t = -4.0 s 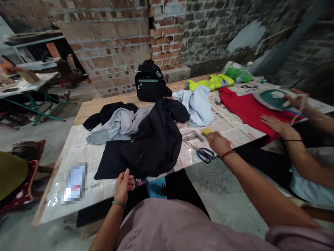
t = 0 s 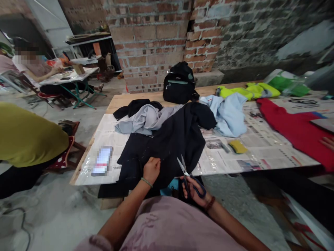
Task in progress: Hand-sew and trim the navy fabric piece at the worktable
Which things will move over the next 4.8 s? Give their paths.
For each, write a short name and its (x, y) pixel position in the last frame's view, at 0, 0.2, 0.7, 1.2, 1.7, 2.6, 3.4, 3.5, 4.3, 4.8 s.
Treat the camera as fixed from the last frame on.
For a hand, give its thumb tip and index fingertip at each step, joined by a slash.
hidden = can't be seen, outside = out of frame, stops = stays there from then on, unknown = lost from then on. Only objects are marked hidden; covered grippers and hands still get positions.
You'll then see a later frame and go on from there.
blue-handled scissors: (187, 176) (188, 176) (188, 176) (188, 176) (184, 180) (180, 178) (176, 174) (176, 173) (170, 178) (174, 172)
left hand: (159, 161)/(162, 159) (163, 149)/(165, 148) (163, 146)/(161, 149) (133, 202)/(131, 210) (162, 157)/(165, 156) (161, 159)/(164, 158) (159, 162)/(158, 164) (160, 163)/(158, 164) (157, 164)/(156, 165) (147, 166)/(146, 168)
right hand: (187, 177)/(182, 178) (188, 178)/(182, 179) (188, 178)/(182, 178) (189, 180)/(183, 180) (187, 183)/(179, 185) (183, 181)/(175, 184) (176, 174)/(170, 177) (175, 172)/(171, 175) (171, 179)/(166, 183) (174, 174)/(170, 176)

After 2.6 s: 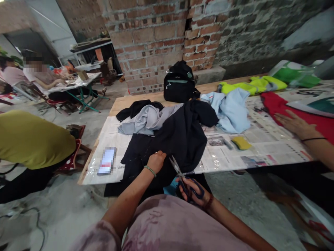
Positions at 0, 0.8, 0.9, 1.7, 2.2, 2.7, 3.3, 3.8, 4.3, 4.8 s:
blue-handled scissors: (181, 176) (178, 172) (177, 171) (172, 175) (175, 170) (188, 163) (173, 149) stops
left hand: (163, 157)/(166, 157) (161, 160)/(160, 162) (161, 161)/(159, 163) (158, 162)/(158, 163) (148, 165)/(148, 166) (126, 245)/(123, 245) (161, 163)/(163, 162) (160, 167)/(161, 168) (141, 172)/(139, 176) (149, 174)/(150, 174)
right hand: (184, 178)/(177, 182) (177, 172)/(172, 175) (176, 170)/(172, 173) (172, 176)/(168, 180) (175, 171)/(172, 174) (181, 168)/(182, 160) (177, 155)/(176, 147) stops

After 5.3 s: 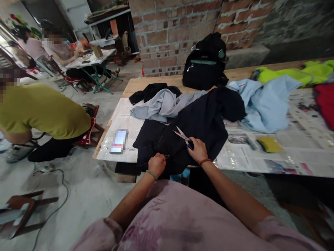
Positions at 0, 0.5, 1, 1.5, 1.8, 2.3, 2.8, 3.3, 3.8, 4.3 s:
blue-handled scissors: (186, 139) (187, 139) (187, 139) (186, 139) (187, 139) (187, 140) (190, 138) (169, 146) (182, 135) (182, 135)
navy fabric garment: (189, 132) (189, 132) (188, 131) (189, 130) (189, 130) (187, 132) (188, 131) (186, 133) (182, 135) (183, 134)
left hand: (164, 161)/(165, 161) (155, 166)/(156, 168) (156, 163)/(155, 160) (149, 160)/(149, 159) (155, 174)/(156, 174) (125, 173)/(123, 177) (137, 175)/(135, 169) (142, 173)/(143, 175) (137, 181)/(138, 181) (145, 178)/(143, 181)
right hand: (189, 146)/(189, 138) (189, 145)/(189, 138) (189, 145)/(189, 138) (189, 145)/(189, 138) (189, 146)/(189, 138) (188, 146)/(189, 138) (190, 145)/(192, 137) (174, 151)/(173, 142) (182, 141)/(184, 134) (182, 140)/(184, 133)

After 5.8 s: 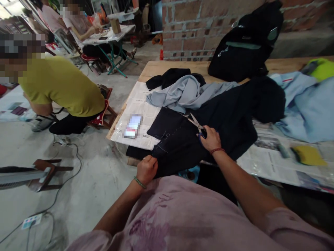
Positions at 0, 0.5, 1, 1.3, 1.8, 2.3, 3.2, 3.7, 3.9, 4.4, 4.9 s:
left hand: (155, 161)/(156, 162) (159, 163)/(158, 164) (161, 162)/(161, 161) (155, 163)/(156, 165) (152, 166)/(154, 165) (157, 163)/(158, 165) (155, 175)/(153, 172) (149, 171)/(147, 182) (151, 175)/(151, 180) (119, 174)/(124, 183) (136, 176)/(137, 177)

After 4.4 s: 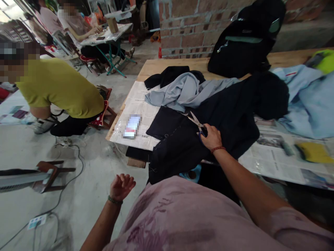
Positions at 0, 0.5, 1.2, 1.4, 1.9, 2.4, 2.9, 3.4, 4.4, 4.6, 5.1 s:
blue-handled scissors: (201, 126) (200, 126) (202, 126) (201, 125) (202, 126) (202, 126) (202, 126) (202, 125) (202, 126) (202, 126) (218, 134)
left hand: (118, 175)/(124, 184) (136, 177)/(137, 177) (145, 172)/(146, 168) (146, 175)/(148, 167) (151, 179)/(147, 160) (149, 174)/(147, 171) (150, 170)/(150, 172) (152, 165)/(152, 168) (148, 168)/(147, 159) (151, 172)/(152, 167) (146, 166)/(147, 165)
right hand: (200, 132)/(202, 125) (200, 133)/(203, 125) (199, 132)/(203, 125) (199, 132)/(203, 125) (200, 132)/(203, 125) (200, 133)/(203, 125) (199, 132)/(203, 125) (199, 132)/(204, 125) (199, 133)/(204, 125) (200, 132)/(203, 125) (217, 141)/(220, 132)

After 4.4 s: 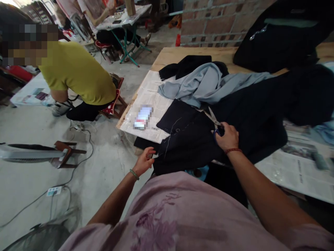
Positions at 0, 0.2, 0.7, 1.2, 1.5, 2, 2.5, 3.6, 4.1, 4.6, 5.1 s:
blue-handled scissors: (217, 123) (217, 124) (234, 134) (226, 133) stops
navy fabric garment: (226, 121) (226, 122) (224, 125) (220, 124) (220, 124) (222, 123) stops
left hand: (155, 159)/(155, 150) (158, 164)/(158, 159) (153, 158)/(154, 156) (156, 161)/(156, 162) (159, 172)/(159, 165) (168, 175)/(171, 163) (175, 171)/(176, 159) (176, 173)/(178, 173) (173, 169)/(174, 171) (168, 166)/(168, 169) (165, 167)/(165, 169)
right hand: (213, 131)/(219, 123) (214, 130)/(218, 123) (231, 141)/(237, 132) (225, 142)/(231, 136) (200, 151)/(197, 149) (179, 174)/(175, 173) (184, 176)/(178, 161) (180, 170)/(181, 169) (181, 170)/(180, 168) (187, 169)/(184, 165) (185, 169)/(183, 170)

